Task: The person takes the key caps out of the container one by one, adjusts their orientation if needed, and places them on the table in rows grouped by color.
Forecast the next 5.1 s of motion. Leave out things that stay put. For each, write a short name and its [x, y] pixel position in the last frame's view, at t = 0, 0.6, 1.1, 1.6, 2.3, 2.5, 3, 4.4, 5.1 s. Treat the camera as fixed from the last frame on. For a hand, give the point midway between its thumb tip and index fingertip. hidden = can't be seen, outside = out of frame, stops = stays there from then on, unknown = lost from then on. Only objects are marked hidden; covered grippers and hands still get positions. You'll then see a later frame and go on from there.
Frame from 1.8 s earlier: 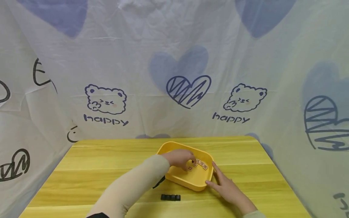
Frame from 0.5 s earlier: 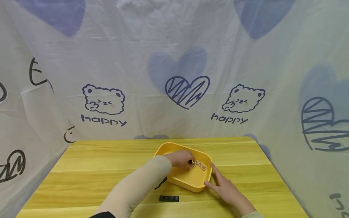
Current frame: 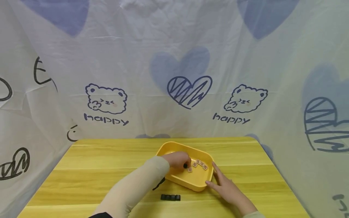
black keycap: [185, 166] [183, 167] [180, 173] [171, 177] [158, 184] [157, 188] [157, 194] [159, 196] [159, 196]
left hand: [184, 165] [183, 167] [181, 171] [172, 175] [158, 182] [157, 185] [157, 190] [159, 192] [174, 178]

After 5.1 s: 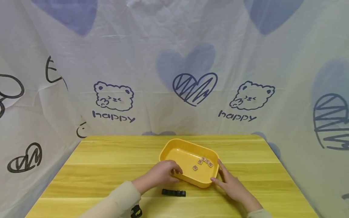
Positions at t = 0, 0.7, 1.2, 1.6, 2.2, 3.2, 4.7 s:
pink keycap: [195, 168] [195, 168] [195, 168] [196, 169] [194, 171] [190, 171] [183, 200]
left hand: [179, 174] [190, 165] [194, 168] [195, 170] [194, 172] [191, 170] [183, 197]

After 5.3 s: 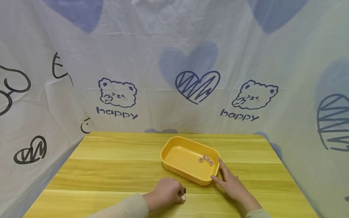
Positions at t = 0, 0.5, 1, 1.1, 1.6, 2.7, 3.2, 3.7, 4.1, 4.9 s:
pink keycap: [201, 160] [201, 160] [201, 160] [201, 160] [201, 160] hidden [199, 164] [193, 161] [188, 159] [181, 177]
left hand: [183, 195] [183, 191] [188, 169] [190, 166] [199, 158] [200, 165] [197, 165] [194, 160] [191, 160] [182, 174]

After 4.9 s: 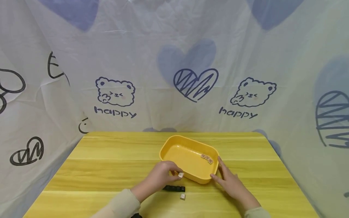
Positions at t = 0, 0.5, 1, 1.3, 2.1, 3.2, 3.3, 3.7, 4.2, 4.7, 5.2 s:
pink keycap: [181, 175] [176, 189] [177, 195] stops
left hand: [181, 172] [176, 187] [177, 192] [177, 192] [175, 190] [178, 190] [178, 188] [187, 174] [196, 165] [202, 160] [208, 162]

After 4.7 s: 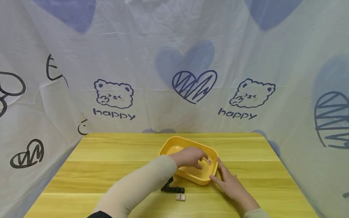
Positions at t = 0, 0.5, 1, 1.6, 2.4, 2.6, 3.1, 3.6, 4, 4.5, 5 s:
pink keycap: [209, 162] [209, 162] [207, 166] [204, 170] [202, 171] [201, 168] [200, 168] [194, 173] [182, 181] [172, 187] [172, 194]
left hand: [202, 162] [207, 164] [207, 167] [201, 171] [199, 170] [199, 168] [200, 168] [194, 171] [183, 179] [173, 184] [172, 191]

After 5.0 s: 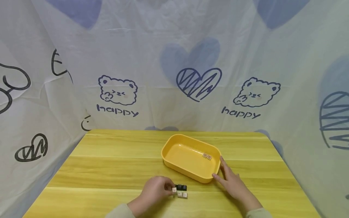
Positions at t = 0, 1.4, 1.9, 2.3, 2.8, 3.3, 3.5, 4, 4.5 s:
left hand: [174, 187] [175, 191] [180, 184] [188, 172] [197, 163] [202, 160] [203, 160] [202, 160] [199, 162]

